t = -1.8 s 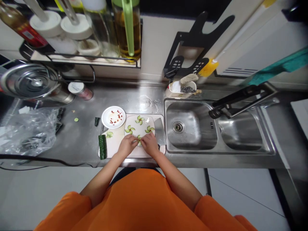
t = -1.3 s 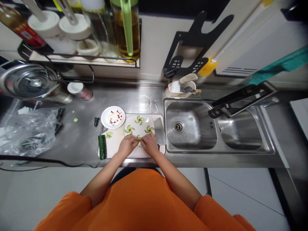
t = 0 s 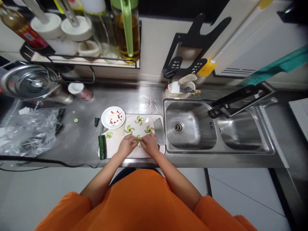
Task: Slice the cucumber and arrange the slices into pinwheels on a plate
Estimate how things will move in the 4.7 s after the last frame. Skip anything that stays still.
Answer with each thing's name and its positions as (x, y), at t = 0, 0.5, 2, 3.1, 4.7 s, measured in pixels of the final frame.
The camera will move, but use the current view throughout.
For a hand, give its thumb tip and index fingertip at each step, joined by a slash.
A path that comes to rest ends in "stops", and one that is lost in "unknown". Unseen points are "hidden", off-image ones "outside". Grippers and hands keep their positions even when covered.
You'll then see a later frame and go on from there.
left hand: (137, 141)/(138, 141) (137, 141)/(138, 140) (136, 141)/(137, 139) (136, 142)/(138, 142) (128, 139)/(126, 136)
right hand: (141, 140)/(141, 141) (141, 140)/(141, 142) (142, 139)/(142, 141) (141, 139)/(141, 141) (156, 139)/(154, 135)

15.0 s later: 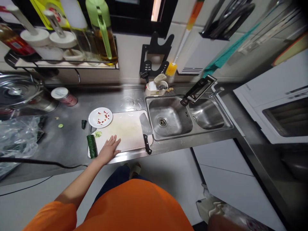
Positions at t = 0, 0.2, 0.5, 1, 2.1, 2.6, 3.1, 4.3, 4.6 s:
empty white square plate: hidden (211, 198) (158, 129) (128, 102) stops
long dark green cucumber piece: (92, 146) (92, 146) (92, 146) (92, 146) (92, 146) (92, 146) (93, 142) (127, 135) (125, 131)
black-handled kitchen knife: (146, 132) (146, 132) (146, 132) (146, 132) (146, 132) (146, 132) (146, 128) (137, 128) (135, 126)
left hand: (119, 149)/(120, 140) (119, 149)/(120, 140) (119, 149)/(121, 140) (119, 150)/(122, 139) (118, 150)/(122, 139) (119, 149)/(122, 140) (98, 139)/(88, 138) (125, 139)/(127, 130) (125, 134)/(127, 126)

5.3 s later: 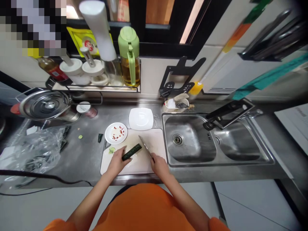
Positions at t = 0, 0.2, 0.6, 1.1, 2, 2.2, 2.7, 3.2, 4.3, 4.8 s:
long dark green cucumber piece: (131, 152) (132, 153) (138, 151) (139, 150) stops
black-handled kitchen knife: (146, 147) (146, 148) (145, 146) (145, 146) (146, 154) (146, 154) (146, 153) (146, 153) (142, 148) (145, 147)
left hand: (130, 158)/(126, 146) (130, 158)/(127, 148) (140, 152)/(141, 147) stops
right hand: (153, 159)/(151, 157) (153, 159)/(152, 158) (155, 159)/(151, 155) (154, 157)/(150, 155) (159, 167)/(154, 163) (159, 168)/(154, 162) (159, 167)/(154, 163) (159, 165)/(154, 164) (152, 158)/(148, 157) (155, 159)/(151, 157)

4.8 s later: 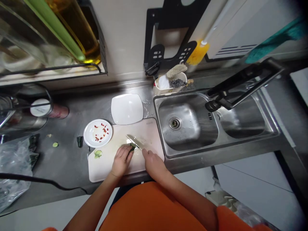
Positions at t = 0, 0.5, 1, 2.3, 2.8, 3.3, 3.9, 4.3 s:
black-handled kitchen knife: (136, 143) (138, 151) (138, 152) (132, 144) (137, 149) (138, 151) (134, 145) (132, 143)
right hand: (150, 157)/(144, 154) (154, 165)/(149, 163) (154, 165)/(149, 164) (144, 154)/(140, 153) (152, 163)/(147, 162) (153, 164)/(148, 163) (147, 158)/(143, 155) (143, 154)/(140, 150)

